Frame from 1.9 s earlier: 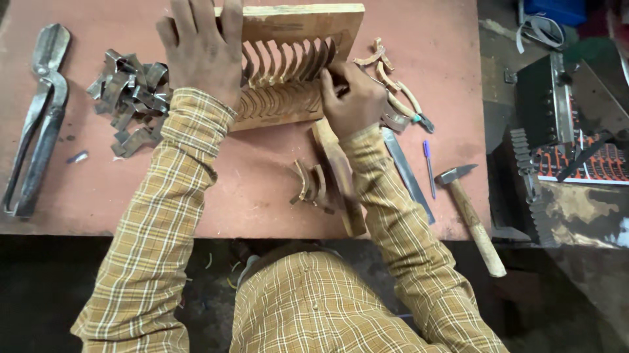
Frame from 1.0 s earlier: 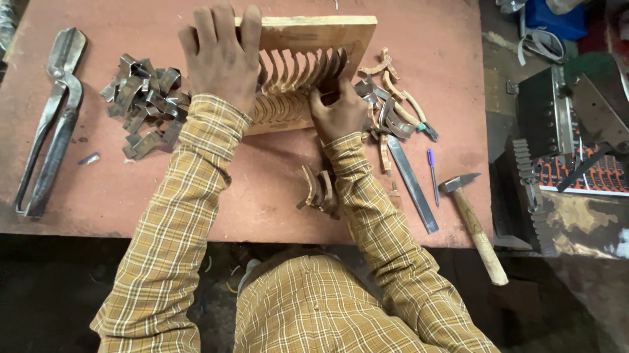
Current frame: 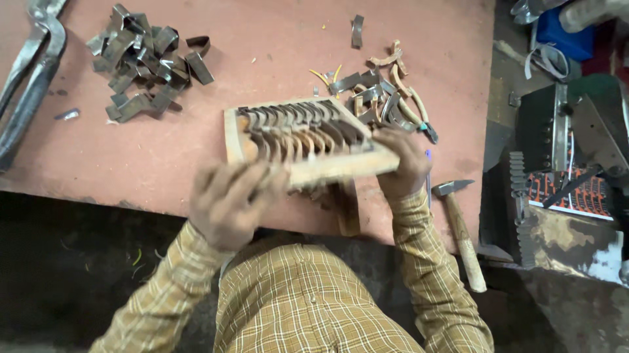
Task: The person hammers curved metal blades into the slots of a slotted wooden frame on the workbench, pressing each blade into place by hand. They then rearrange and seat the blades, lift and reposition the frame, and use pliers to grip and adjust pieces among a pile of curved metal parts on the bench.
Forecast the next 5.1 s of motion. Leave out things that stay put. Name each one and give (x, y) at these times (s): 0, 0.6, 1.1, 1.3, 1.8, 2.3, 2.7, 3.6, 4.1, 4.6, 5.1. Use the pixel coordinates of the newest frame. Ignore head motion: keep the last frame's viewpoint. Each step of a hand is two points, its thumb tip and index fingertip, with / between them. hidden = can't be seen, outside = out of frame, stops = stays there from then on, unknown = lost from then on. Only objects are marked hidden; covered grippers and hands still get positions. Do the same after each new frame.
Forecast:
slotted wooden frame: (300, 137) (317, 86) (320, 111) (301, 142) (286, 151) stops
bunch of curved wood and metal scraps: (314, 193) (300, 164) (381, 139) hidden hidden hidden hidden hidden hidden hidden hidden
left hand: (279, 187)/(283, 170) (248, 101)/(267, 71) (268, 131)/(275, 114) (273, 188)/(278, 172) (274, 219)/(267, 194) (314, 203)/(313, 193) (328, 200)/(321, 189) (261, 199)/(259, 198) (252, 190)/(248, 189) (248, 193)/(243, 187) (239, 196)/(236, 195)
right hand: (377, 145)/(378, 132) (291, 175)/(307, 150) (376, 133)/(393, 115) (364, 182)/(370, 171) (369, 189)/(371, 183) (312, 151)/(322, 148) (337, 140)/(341, 138) (268, 161)/(280, 157) (269, 164)/(278, 159) (271, 162)/(276, 156) (285, 207)/(278, 198)

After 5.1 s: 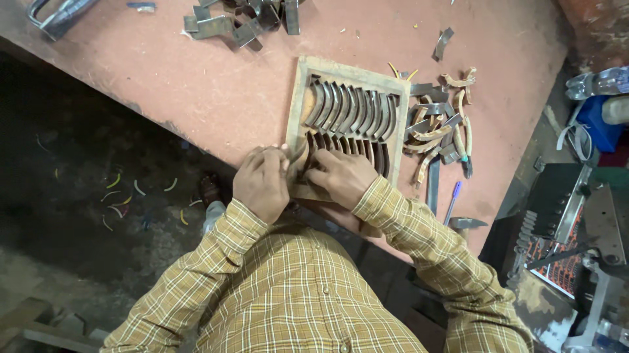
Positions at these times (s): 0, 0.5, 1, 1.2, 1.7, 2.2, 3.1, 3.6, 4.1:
pliers with cream and teal handles: (463, 147) (463, 147) (463, 147) (463, 147) (463, 147) (463, 147) (463, 147) (461, 145) (465, 173)
left hand: (282, 161)/(280, 158) (284, 164)/(283, 152) (349, 178)/(357, 161) (372, 207)/(401, 183) (331, 199)/(349, 178) (329, 198)/(350, 179) (349, 213)/(361, 183) (360, 194)/(365, 181) (343, 203)/(355, 180)
right hand: (319, 187)/(315, 176) (336, 174)/(321, 167) (468, 157)/(477, 149) (451, 182)/(459, 174) (373, 144)/(373, 137) (459, 134)/(462, 125) (460, 185)/(464, 179) (449, 135)/(464, 126) (522, 159)/(495, 150)

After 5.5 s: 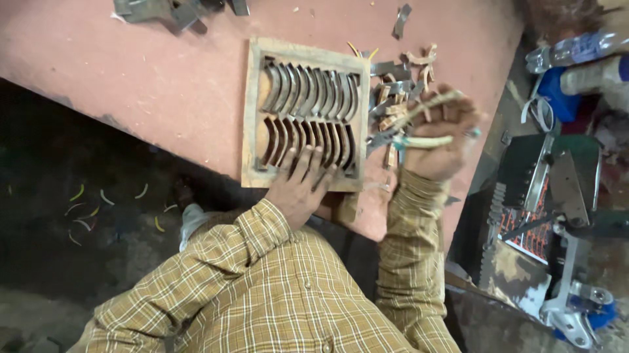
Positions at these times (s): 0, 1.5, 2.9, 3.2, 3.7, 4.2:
pliers with cream and teal handles: (413, 132) (400, 142) (388, 165) (438, 158) (395, 187) (397, 189)
left hand: (320, 191)/(332, 164) (318, 195)/(331, 166) (317, 200)/(333, 176) (323, 205)/(333, 169) (331, 184)/(336, 168) (287, 50)/(286, 41)
right hand: (484, 118)/(463, 96) (448, 135)/(425, 113) (416, 154)/(400, 152) (496, 159)/(475, 150) (431, 186)/(416, 176) (416, 186)/(405, 179)

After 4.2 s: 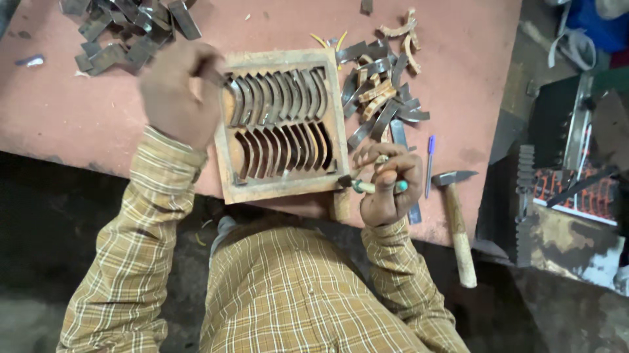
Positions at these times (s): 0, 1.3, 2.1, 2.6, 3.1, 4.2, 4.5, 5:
pliers with cream and teal handles: (371, 182) (403, 136) stops
bunch of thin curved strips: hidden (310, 116) (319, 115) (303, 123) (300, 111) (317, 140) (352, 142) (428, 270)
left hand: (230, 65)/(226, 56) (276, 146)/(238, 84) (284, 168)/(240, 98) (286, 171)/(239, 97) (278, 168)/(243, 97) (272, 178)/(243, 97) (272, 176)/(243, 98) (270, 168)/(238, 102)
right hand: (388, 176)/(384, 168) (307, 112)/(313, 104) (320, 117)/(333, 114) (309, 121)/(321, 127) (300, 113)/(292, 104) (313, 120)/(307, 128) (359, 128)/(350, 129) (438, 260)/(430, 256)

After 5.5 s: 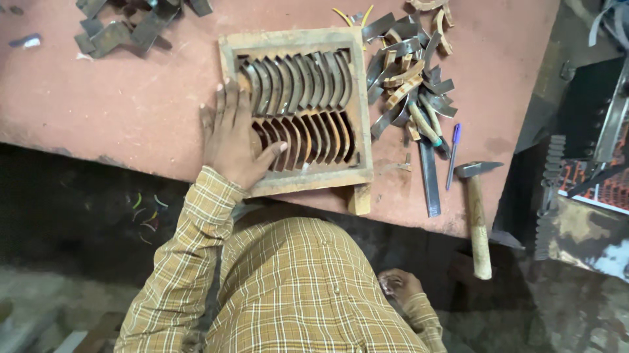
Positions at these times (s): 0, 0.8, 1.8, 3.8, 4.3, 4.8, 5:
slotted wooden frame: (298, 111) (298, 111) (297, 110) hidden hidden outside outside
long wooden block: (360, 199) (360, 199) (360, 199) (328, 123) (306, 170) (323, 153) (350, 124)
left hand: (283, 146)/(241, 87) (288, 170)/(272, 140) (280, 197)/(266, 164) unknown
right hand: (379, 278)/(375, 273) (410, 231)/(412, 223) (366, 195)/(379, 170) (342, 152)/(346, 123) (336, 182)/(341, 163) (335, 184)/(350, 156) (352, 156)/(367, 128)

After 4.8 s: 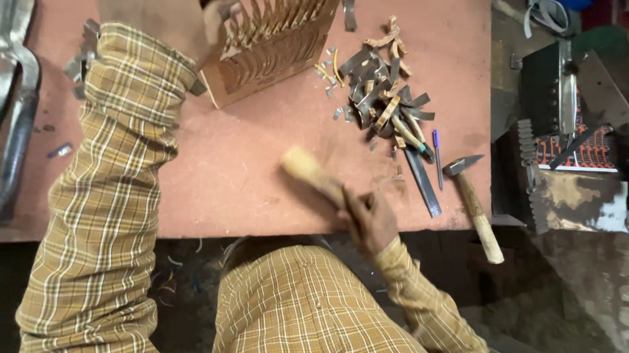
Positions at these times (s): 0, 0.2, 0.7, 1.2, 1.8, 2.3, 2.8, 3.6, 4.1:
slotted wooden frame: (267, 44) (264, 40) (267, 42) (284, 147) (282, 167) (285, 163) (303, 152) stops
long wooden block: (324, 183) (341, 152) (344, 157) (371, 214) stops
left hand: (220, 9)/outside (221, 5)/outside (209, 22)/(192, 1) (219, 194)/(207, 157) (227, 226)/(226, 202) (237, 227)/(207, 201) (282, 234)/(267, 212) (334, 218)/(336, 196) (283, 234)/(273, 220)
right hand: (341, 208)/(349, 180) (350, 180)/(357, 153) (346, 187)/(362, 159) (408, 174)/(368, 160) (346, 190)/(336, 182) (355, 182)/(341, 181) (385, 173)/(382, 159) (391, 173)/(387, 172) (388, 169)/(390, 163)

